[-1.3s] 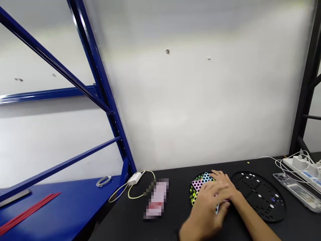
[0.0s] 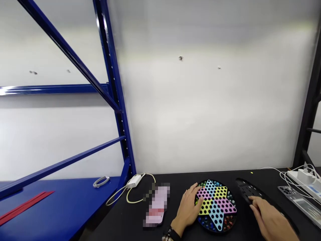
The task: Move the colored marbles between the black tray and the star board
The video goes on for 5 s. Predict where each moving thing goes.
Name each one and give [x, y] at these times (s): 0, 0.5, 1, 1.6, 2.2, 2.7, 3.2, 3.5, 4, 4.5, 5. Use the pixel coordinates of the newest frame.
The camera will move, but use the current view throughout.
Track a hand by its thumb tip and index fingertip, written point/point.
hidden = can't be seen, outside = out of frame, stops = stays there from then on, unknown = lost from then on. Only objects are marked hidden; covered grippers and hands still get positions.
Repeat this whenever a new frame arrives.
round black tray lid with printed game face: [266, 207] [217, 204] [214, 202] [211, 201] [211, 198] [211, 196] [235, 169] [254, 187] stops
left hand: [202, 197]/[201, 187] [190, 184]/[198, 182] [195, 189]/[198, 185] [201, 194]/[199, 180] [204, 199]/[199, 182] [201, 195]/[195, 179] [194, 187]/[196, 183] [196, 192]/[197, 186] stops
right hand: [252, 207]/[251, 205] [226, 176]/[224, 180] [212, 198]/[212, 183] [210, 210]/[211, 181] [210, 200]/[212, 182] [216, 190]/[220, 175] [250, 163]/[251, 164] [235, 183]/[234, 183] [223, 188]/[226, 188] [226, 189]/[226, 189] [226, 190]/[226, 197]

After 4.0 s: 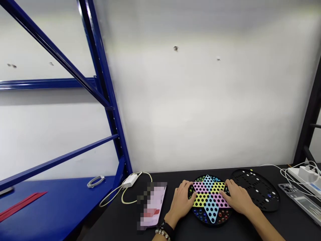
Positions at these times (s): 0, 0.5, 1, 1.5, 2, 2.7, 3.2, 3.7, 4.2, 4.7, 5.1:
left hand: [194, 193]/[195, 185] [193, 191]/[195, 184] [193, 192]/[195, 184] [193, 191]/[195, 184] [202, 201]/[200, 185] [201, 199]/[196, 198] [200, 198]/[197, 187] [199, 196]/[196, 192] [198, 196]/[195, 193] stops
right hand: [222, 188]/[225, 188] [225, 189]/[225, 189] [225, 190]/[225, 197] [224, 184]/[229, 197] [235, 181]/[238, 184] [221, 194]/[220, 184] [223, 196]/[230, 201] [222, 189]/[225, 188] [223, 188]/[225, 190] [225, 190]/[227, 199] [226, 190]/[228, 199]

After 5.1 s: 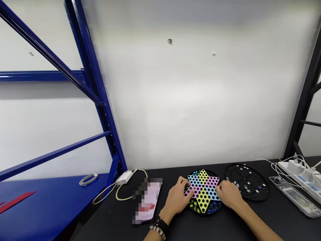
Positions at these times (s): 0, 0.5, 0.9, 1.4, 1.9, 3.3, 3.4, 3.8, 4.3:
left hand: [192, 189]/[190, 188] [191, 188]/[189, 188] [191, 188]/[189, 188] [191, 187]/[190, 188] [191, 186]/[190, 188] [189, 186]/[188, 182] [188, 186]/[187, 182] [190, 184]/[189, 183] [190, 183]/[187, 191]
right hand: [220, 185]/[221, 193] [220, 184]/[220, 191] [219, 185]/[219, 190] [218, 184]/[222, 196] [220, 183]/[222, 194] [235, 176]/[236, 176] [231, 177]/[231, 176] [226, 180]/[227, 182] [226, 180]/[226, 182]

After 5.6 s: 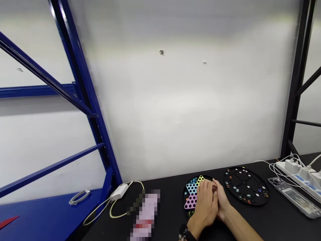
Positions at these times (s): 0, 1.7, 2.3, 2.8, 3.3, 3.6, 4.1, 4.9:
round Chinese checkers star board: [201, 197] [204, 198] [204, 207] [204, 210] [205, 212] [205, 210] [205, 209] [207, 195]
left hand: [214, 194]/[218, 191] [196, 194]/[196, 184] [199, 205]/[191, 199] [193, 193]/[192, 194] [192, 191]/[188, 202] [195, 179]/[194, 193] [228, 182]/[225, 184] [193, 214]/[193, 202]

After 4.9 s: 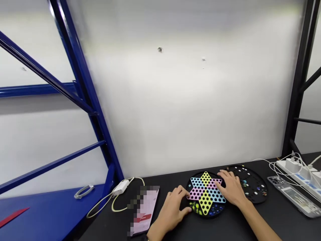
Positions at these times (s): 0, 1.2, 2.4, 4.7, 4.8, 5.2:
left hand: [191, 210]/[192, 199] [188, 194]/[187, 193] [216, 197]/[211, 183] [221, 184]/[219, 183] [225, 188]/[223, 181] [195, 185]/[196, 179]
right hand: [217, 181]/[218, 175] [202, 202]/[205, 189] [223, 170]/[225, 180] [216, 174]/[214, 190] [219, 172]/[219, 185] [233, 176]/[233, 179]

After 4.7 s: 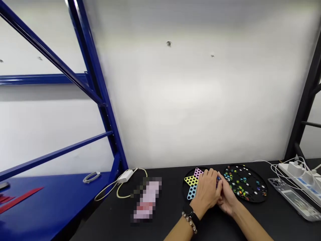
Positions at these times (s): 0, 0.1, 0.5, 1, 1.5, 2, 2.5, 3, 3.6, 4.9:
left hand: [220, 181]/[218, 179] [224, 185]/[223, 178] [195, 180]/[195, 174] [193, 197]/[192, 180] unknown
right hand: [215, 171]/[213, 185] [219, 169]/[218, 181] [232, 174]/[231, 176] [201, 197]/[202, 183] [202, 197]/[202, 182] [227, 176]/[226, 170] [249, 176]/[245, 172] [246, 170]/[245, 169] [238, 163]/[241, 165] [231, 165]/[232, 169]

